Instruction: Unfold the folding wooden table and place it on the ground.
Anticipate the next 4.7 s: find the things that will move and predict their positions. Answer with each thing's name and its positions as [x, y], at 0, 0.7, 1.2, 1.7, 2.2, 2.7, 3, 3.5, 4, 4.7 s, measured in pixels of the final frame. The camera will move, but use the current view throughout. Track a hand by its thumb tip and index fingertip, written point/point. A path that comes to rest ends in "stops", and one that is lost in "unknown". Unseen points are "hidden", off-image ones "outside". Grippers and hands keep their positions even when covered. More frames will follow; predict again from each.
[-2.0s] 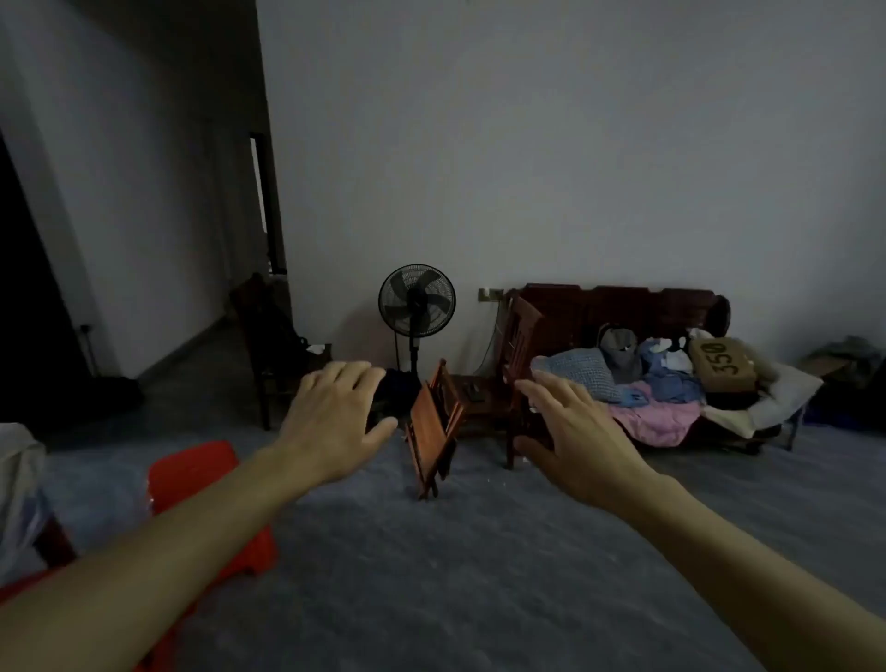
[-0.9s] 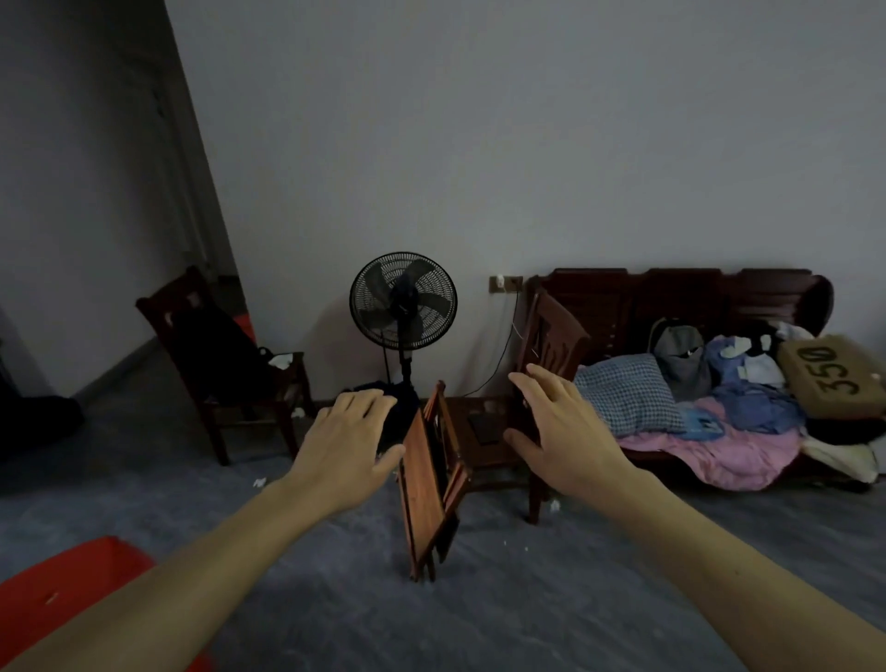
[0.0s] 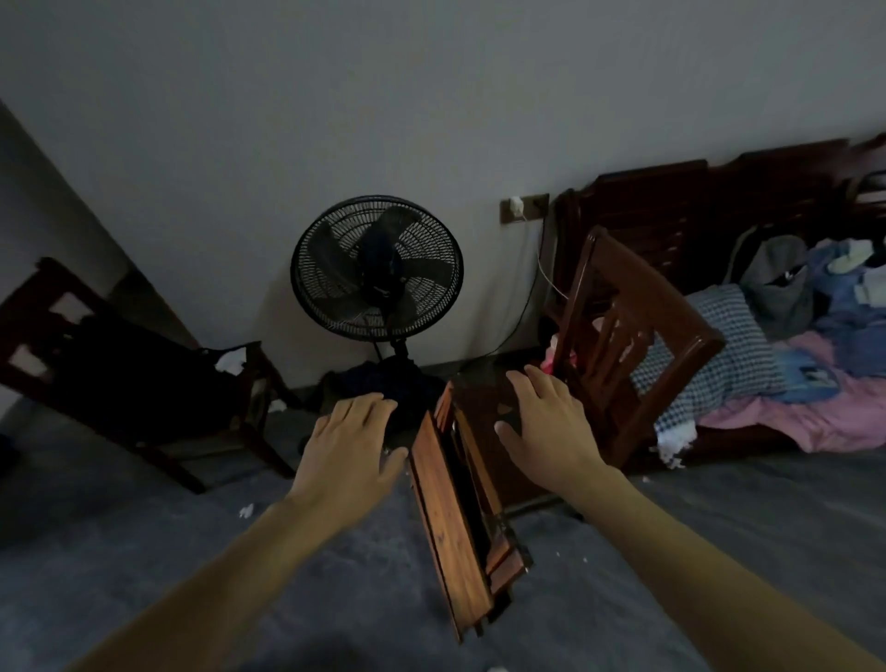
folding wooden table: [464, 510] [464, 510] [464, 510] [457, 515] [448, 527] [476, 604] outside outside outside outside
left hand: [406, 445]/[392, 398] [450, 416]/[457, 395] [466, 462]/[484, 439] [459, 465]/[467, 457] [424, 488]/[430, 478] [454, 592]/[453, 580] outside outside outside outside
right hand: [498, 419]/[514, 366] [485, 426]/[513, 401] [466, 481]/[492, 468] [461, 488]/[472, 492] [443, 509]/[457, 516] [478, 615]/[507, 628] outside outside unknown

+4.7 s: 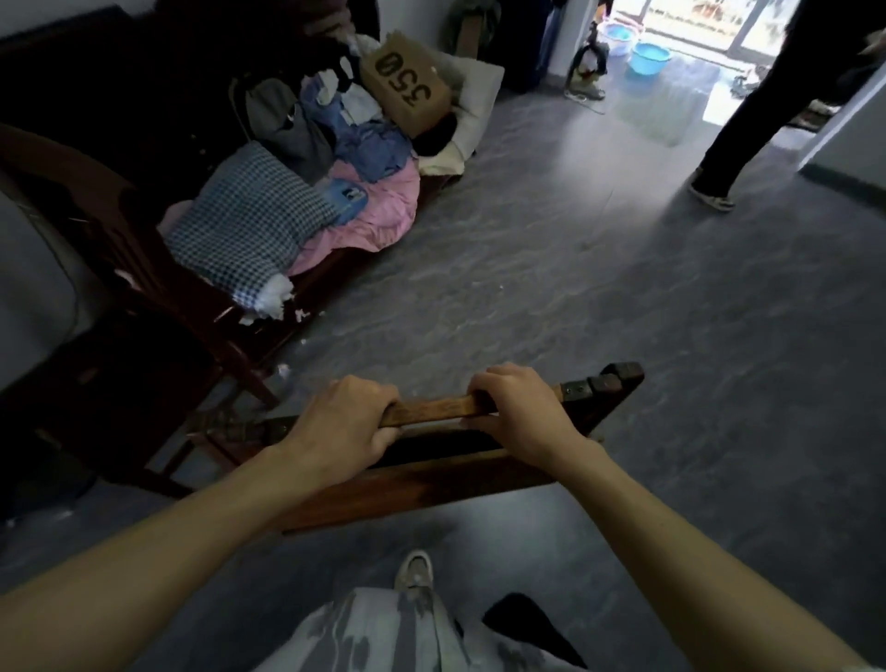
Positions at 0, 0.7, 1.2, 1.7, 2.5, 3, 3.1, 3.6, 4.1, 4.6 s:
folding wooden table: [422, 454] [494, 363] [547, 425] [576, 495] [585, 507] [589, 503] [596, 504] [624, 485] [626, 472] [630, 446]
left hand: [401, 429]/[394, 420] [490, 354]/[489, 345] [552, 427]/[539, 421] [582, 514]/[569, 501] [589, 524]/[569, 507] [616, 493]/[600, 507] [625, 479]/[609, 494] [650, 435]/[641, 451] [648, 418]/[649, 442] [648, 405]/[647, 432]
right hand: [460, 421]/[471, 409] [523, 330]/[518, 318] [567, 390]/[560, 381] [597, 464]/[589, 464] [608, 485]/[600, 500] [613, 463]/[599, 482] [622, 458]/[610, 481] [659, 425]/[641, 448] [649, 420]/[643, 446] [650, 420]/[650, 443]

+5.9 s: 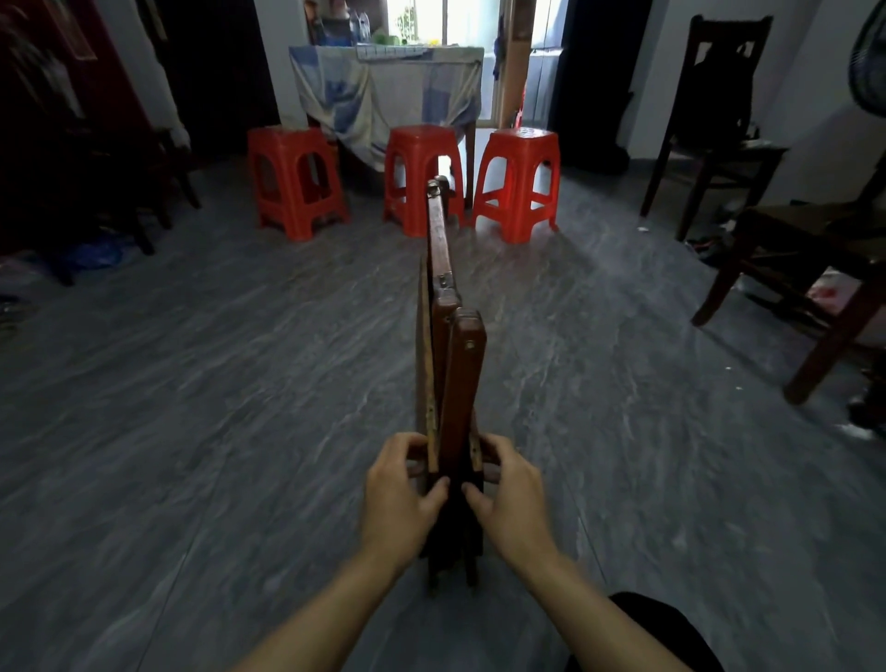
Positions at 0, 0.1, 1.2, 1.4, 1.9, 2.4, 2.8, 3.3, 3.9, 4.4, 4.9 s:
folding wooden table: [447, 381] [447, 382] [419, 364] [413, 349] [400, 330] [440, 306] [486, 260] [528, 236] [533, 239] [526, 270] [524, 295]
left hand: [451, 481]/[437, 448] [449, 485]/[435, 450] [333, 468]/[344, 413] [311, 456]/[331, 391] [261, 422]/[297, 351] [290, 367]/[328, 315] [296, 331]/[351, 284] [366, 294]/[419, 250] [396, 309]/[444, 286] [393, 350]/[456, 312] [428, 398]/[482, 368]
right hand: [463, 485]/[468, 437] [465, 487]/[468, 442] [546, 436]/[521, 400] [552, 414]/[530, 388] [551, 401]/[523, 359] [610, 363]/[582, 323] [678, 295]/[647, 280] [696, 286]/[665, 259] [658, 272]/[599, 264] [622, 339]/[578, 323] [607, 393]/[566, 377]

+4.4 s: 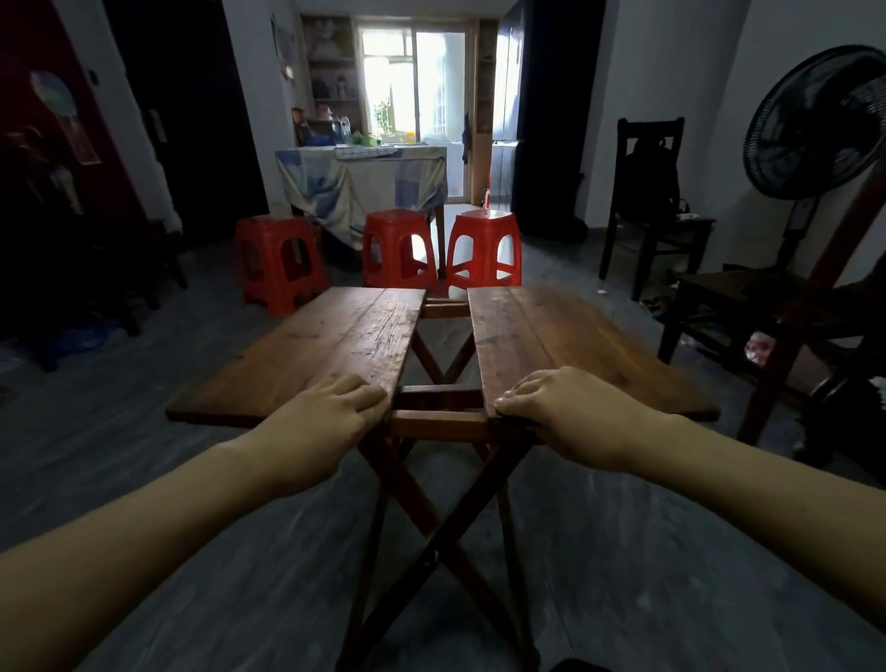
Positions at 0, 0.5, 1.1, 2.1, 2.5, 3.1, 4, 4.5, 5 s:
folding wooden table: [443, 363] [444, 381] [445, 422] [445, 416] [443, 422] [439, 432] [448, 430] stops
left hand: [334, 435]/[387, 400] [365, 475]/[409, 446] [403, 558]/[432, 525] [397, 533]/[416, 479] [392, 527]/[410, 486] [413, 567]/[420, 528] [354, 445]/[380, 405] [351, 435]/[381, 398] [307, 398]/[338, 393]
right hand: [515, 418]/[481, 406] [510, 462]/[478, 450] [476, 537]/[452, 515] [478, 532]/[458, 498] [480, 531]/[454, 493] [429, 535]/[440, 481] [403, 442]/[415, 406] [403, 436]/[415, 404] [338, 416]/[382, 402]

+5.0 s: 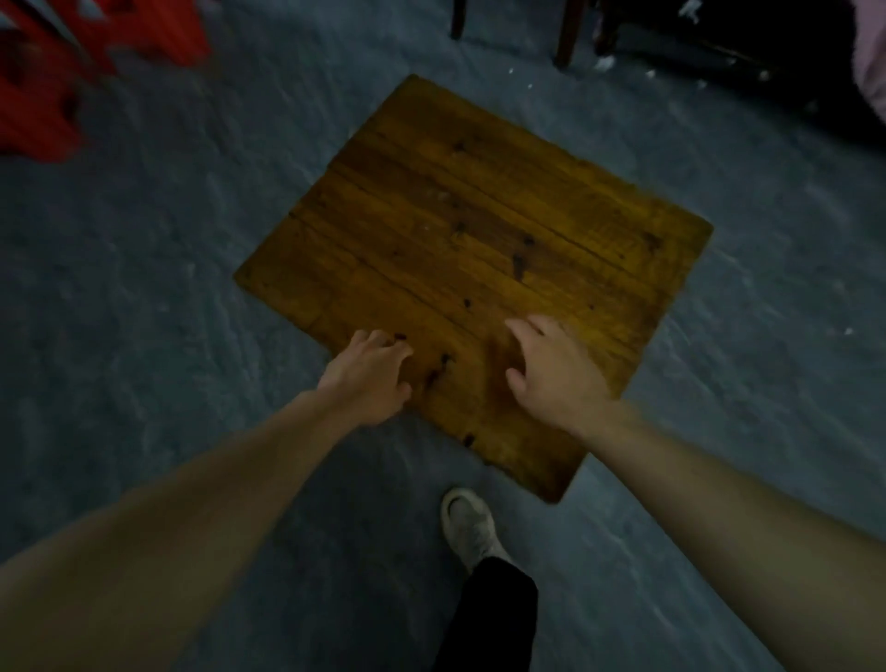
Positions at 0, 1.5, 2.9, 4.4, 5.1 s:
left hand: [413, 379]/[410, 342] [330, 356]/[384, 302] [225, 549]/[266, 489] [465, 667]/[406, 628] [502, 540]/[445, 478]
right hand: [507, 366]/[509, 314] [447, 424]/[460, 348] [326, 642]/[343, 546] [537, 591]/[458, 504] [559, 467]/[483, 437]

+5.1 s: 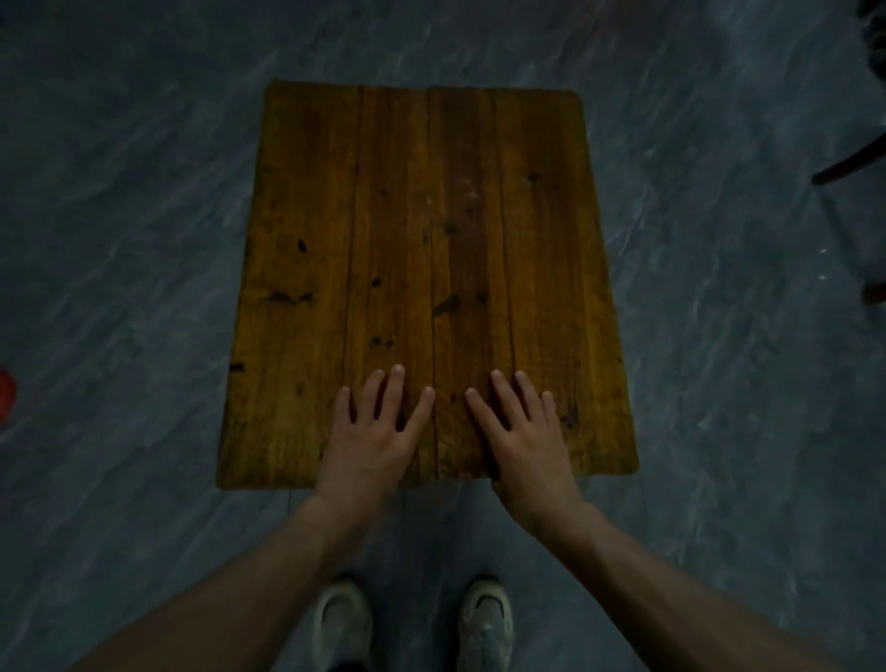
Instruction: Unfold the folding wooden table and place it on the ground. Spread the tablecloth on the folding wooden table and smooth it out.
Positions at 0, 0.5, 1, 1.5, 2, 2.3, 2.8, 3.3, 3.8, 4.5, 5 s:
left hand: [397, 466]/[426, 376] [399, 344]/[423, 267] [456, 264]/[378, 162] unknown
right hand: [492, 489]/[478, 397] [485, 375]/[468, 294] [547, 258]/[585, 145] unknown

